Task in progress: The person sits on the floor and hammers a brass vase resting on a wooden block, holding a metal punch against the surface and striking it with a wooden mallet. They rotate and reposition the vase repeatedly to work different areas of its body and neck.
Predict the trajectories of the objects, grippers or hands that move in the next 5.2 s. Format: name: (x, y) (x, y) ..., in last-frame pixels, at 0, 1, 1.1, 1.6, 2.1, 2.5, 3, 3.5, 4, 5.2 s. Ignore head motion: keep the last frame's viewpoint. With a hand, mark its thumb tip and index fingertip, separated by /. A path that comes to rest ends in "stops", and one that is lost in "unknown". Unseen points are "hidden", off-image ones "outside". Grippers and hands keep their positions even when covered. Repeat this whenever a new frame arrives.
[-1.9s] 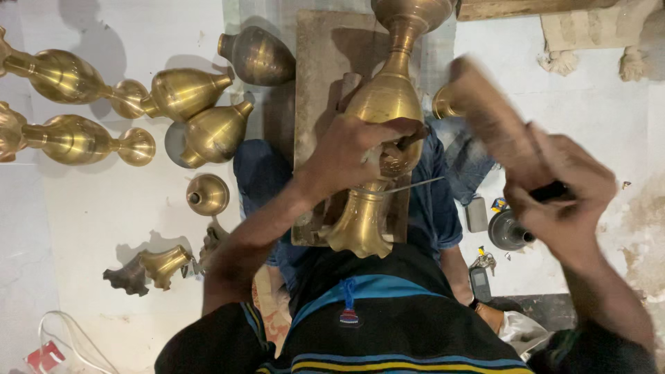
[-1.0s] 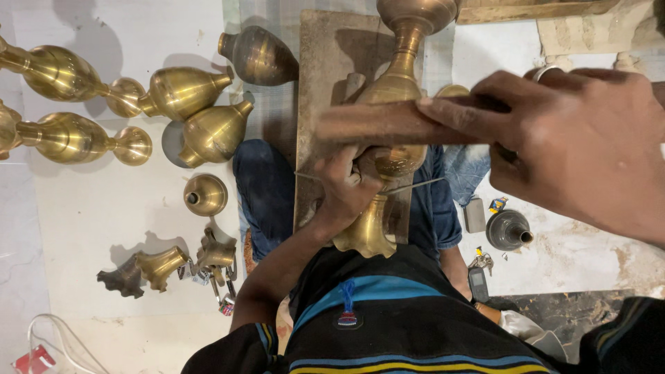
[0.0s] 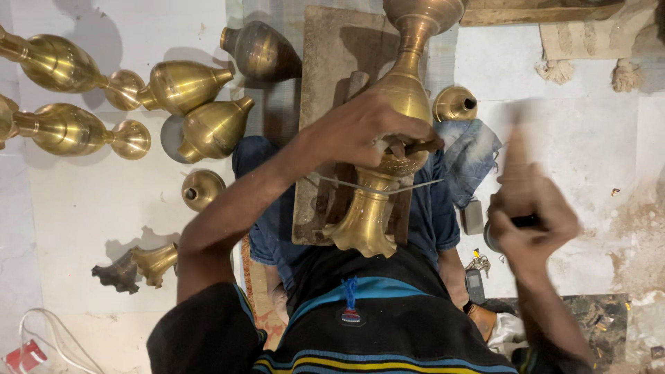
wooden mallet stick: (516, 171) (491, 106) (462, 151) (516, 203) (476, 209) (469, 213) (463, 223) (522, 212) (595, 148) (504, 155)
thin metal punch: (421, 146) (410, 131) (424, 137) (437, 168) (439, 183) (439, 186) (435, 187) (436, 166) (415, 150) (427, 156)
left hand: (394, 146)/(432, 142) (383, 137)/(419, 120) (395, 144)/(436, 127) (420, 147)/(463, 158) (428, 159)/(460, 172) (411, 158)/(424, 157) (423, 166)/(452, 177) (408, 158)/(438, 160) (400, 157)/(426, 139) (420, 174)/(442, 154)
right hand: (501, 198)/(513, 179) (455, 148)/(457, 140) (439, 186)/(443, 172) (459, 222)/(474, 216) (449, 220)/(463, 216) (442, 219)/(455, 210) (442, 223)/(454, 225) (474, 222)/(489, 215) (525, 202)/(537, 145) (472, 199)/(489, 175)

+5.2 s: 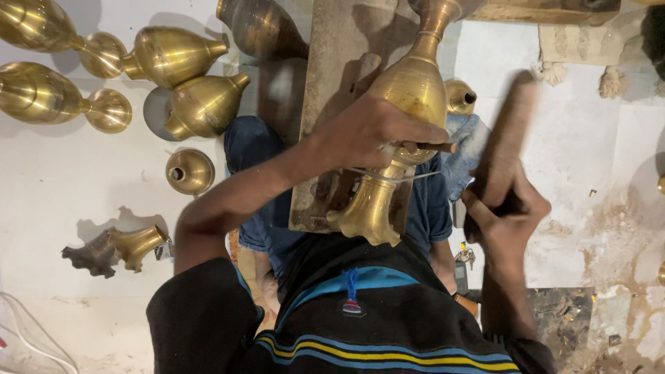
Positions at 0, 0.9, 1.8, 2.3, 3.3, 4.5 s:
wooden mallet stick: (504, 151) (481, 234) (490, 258) (470, 215) (481, 102) (431, 229)
thin metal punch: (431, 146) (438, 178) (435, 182) (437, 178) (391, 133) (336, 164)
left hand: (422, 164)/(448, 145) (424, 152)/(426, 161) (418, 158)/(429, 167) (421, 152)/(428, 163) (376, 150)/(390, 119) (343, 182)/(344, 157)
right hand: (469, 193)/(488, 169) (448, 227)/(469, 219) (443, 225)/(458, 225) (452, 227)/(459, 226) (533, 151)/(499, 78) (395, 234)/(399, 226)

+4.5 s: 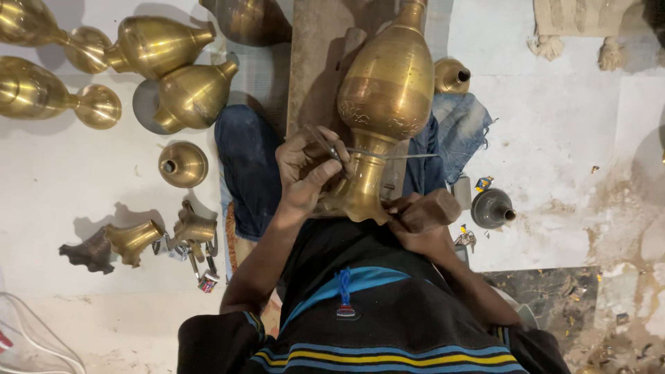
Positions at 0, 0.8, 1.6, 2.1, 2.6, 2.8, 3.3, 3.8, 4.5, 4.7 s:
wooden mallet stick: (429, 212) (466, 155) (455, 198) (458, 188) (461, 192) (477, 201) (479, 144) (464, 94) (503, 77) (494, 119)
thin metal punch: (326, 146) (430, 138) (427, 156) (422, 159) (426, 162) (429, 157) (405, 126) (400, 117) (392, 104) (436, 127)
left hand: (335, 164)/(335, 139) (393, 120)/(440, 126) (402, 131)/(420, 141) (410, 140)/(423, 156) (411, 133)/(413, 141) (408, 139)/(411, 137) (390, 139)/(423, 114) (369, 140)/(374, 113) (390, 108)/(408, 91) (398, 122)/(447, 112)
right hand: (393, 220)/(397, 211) (419, 189)/(431, 191) (422, 183)/(432, 183) (415, 192)/(423, 186) (423, 189)/(432, 191) (433, 191)/(445, 190) (504, 189)/(517, 174) (528, 141)/(531, 114) (453, 134)/(468, 135) (435, 169)/(445, 167)

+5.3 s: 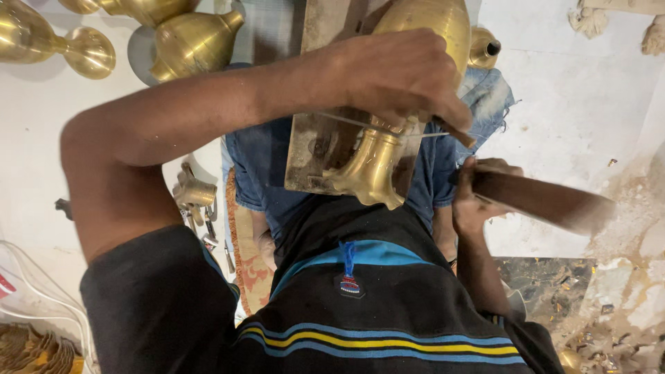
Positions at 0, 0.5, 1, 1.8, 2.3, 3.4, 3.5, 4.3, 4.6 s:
wooden mallet stick: (538, 199) (473, 195) (493, 142) (373, 57) (413, 45) (532, 170) (556, 165) (451, 62) (407, 46)
thin metal punch: (455, 133) (440, 148) (364, 56) (375, 85) (381, 100) (445, 118) (445, 115) (359, 116) (368, 102)
left hand: (434, 114)/(442, 112) (422, 115)/(431, 128) (379, 76)/(376, 47) (371, 107)/(369, 103) (385, 95)/(397, 82) (426, 112)/(457, 98) (417, 110)/(454, 98) (378, 97)/(393, 81) (375, 98)/(385, 89)
right hand: (471, 157)/(484, 166) (448, 160)/(448, 170) (421, 160)/(429, 153) (524, 85)/(419, 47) (521, 74)/(459, 21) (517, 178)/(539, 168) (517, 175)/(542, 166) (549, 85)/(477, 28) (545, 89)/(455, 31)

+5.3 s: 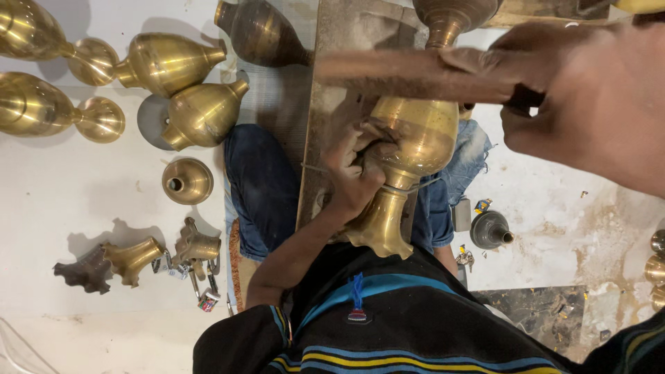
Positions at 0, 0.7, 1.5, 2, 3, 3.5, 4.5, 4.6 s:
wooden mallet stick: (426, 75) (423, 95) (494, 138) (507, 175) (437, 108) (404, 46) (531, 84) (496, 129)
thin metal punch: (379, 132) (377, 141) (435, 133) (437, 147) (371, 145) (378, 117) (427, 128) (423, 127)
left hand: (378, 148)/(380, 130) (390, 144)/(398, 122) (421, 146)/(447, 124) (414, 146)/(453, 143) (375, 144)/(386, 126) (382, 133)/(378, 109) (408, 136)/(440, 118) (406, 139)/(428, 114)
right hand: (512, 113)/(472, 69) (519, 112)/(474, 85) (498, 196)/(513, 147) (527, 202)/(535, 186) (523, 111)/(478, 73) (492, 83)/(458, 31) (541, 153)/(551, 95) (544, 151)/(539, 102)

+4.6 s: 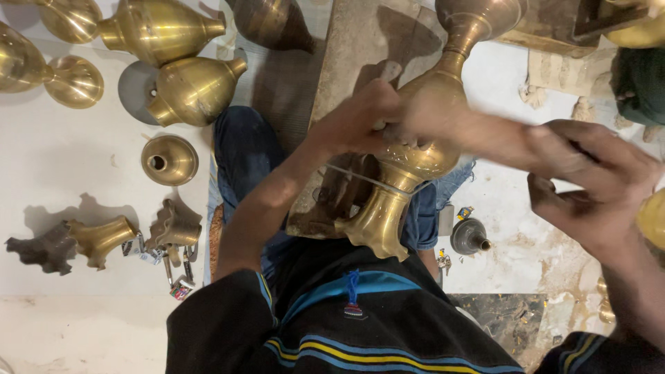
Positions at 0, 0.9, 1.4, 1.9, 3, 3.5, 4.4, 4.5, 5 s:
wooden mallet stick: (499, 140) (413, 65) (415, 50) (513, 64) (541, 54) (432, 194) (452, 111) (459, 71) (522, 131)
thin metal punch: (426, 131) (393, 124) (396, 116) (416, 121) (355, 109) (420, 120) (382, 135) (394, 125) (412, 137)
left hand: (407, 141)/(433, 118) (387, 136)/(401, 125) (385, 128)/(403, 109) (383, 137)/(424, 116) (367, 125)/(362, 94) (410, 128)/(431, 99) (383, 152)/(396, 114) (385, 157)/(399, 115) (383, 162)/(418, 123)
right hand: (539, 167)/(545, 119) (518, 98)/(459, 34) (520, 93)/(468, 38) (536, 136)/(543, 65) (512, 97)/(528, 76) (410, 225)/(419, 209) (526, 157)/(509, 97) (531, 153)/(510, 107) (535, 187)/(557, 126)

